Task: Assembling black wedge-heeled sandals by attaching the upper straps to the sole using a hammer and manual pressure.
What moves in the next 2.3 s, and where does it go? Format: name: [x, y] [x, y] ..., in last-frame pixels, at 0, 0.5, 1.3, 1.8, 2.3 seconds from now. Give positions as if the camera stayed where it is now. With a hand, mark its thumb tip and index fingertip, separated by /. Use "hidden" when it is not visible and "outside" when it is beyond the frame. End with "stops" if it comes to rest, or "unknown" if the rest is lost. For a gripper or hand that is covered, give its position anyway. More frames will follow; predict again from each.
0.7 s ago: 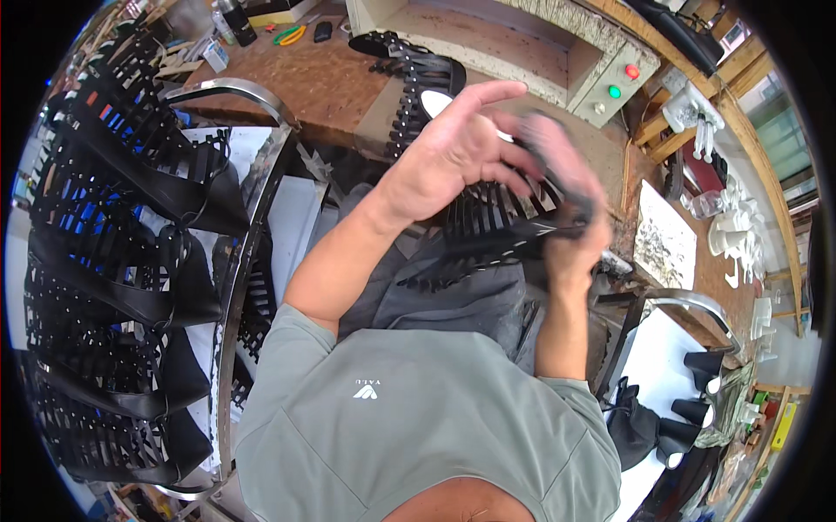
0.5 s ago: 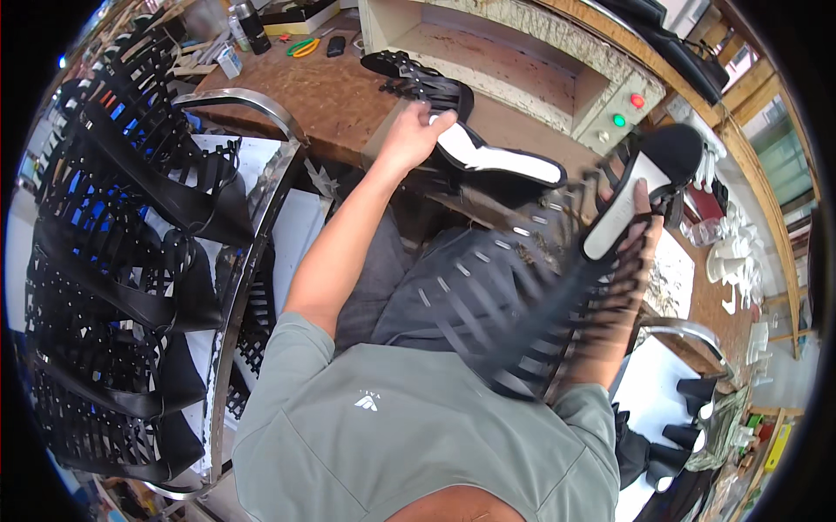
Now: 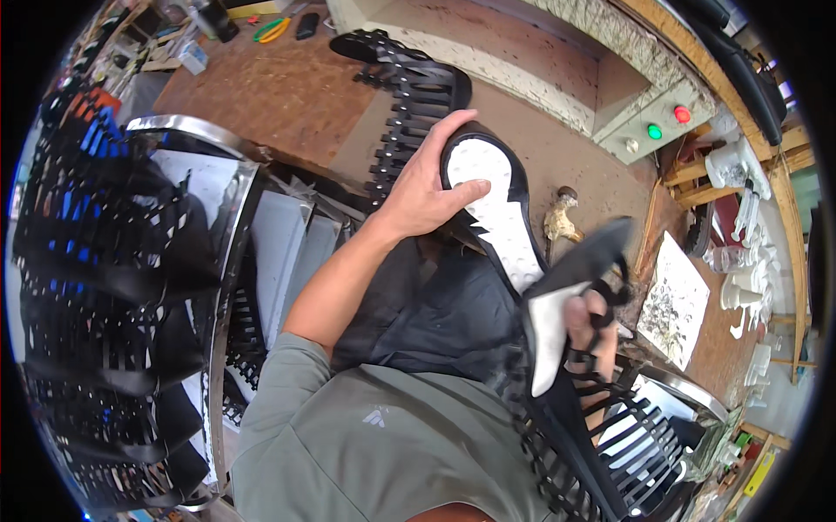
black strappy sandal upper with white insole: [559, 365] [549, 330] [539, 328] [536, 326] [554, 335]
black wedge sole with white top: [496, 211] [542, 149] [541, 162] [538, 169] [549, 177]
left hand: [487, 181]/[468, 118] [543, 187]/[542, 132] [548, 209]/[550, 141] [535, 206]/[544, 149] [525, 250]/[559, 152]
right hand: [585, 305]/[578, 294] [561, 297]/[548, 271] [553, 298]/[539, 270] [534, 263]/[534, 269] [558, 256]/[551, 254]

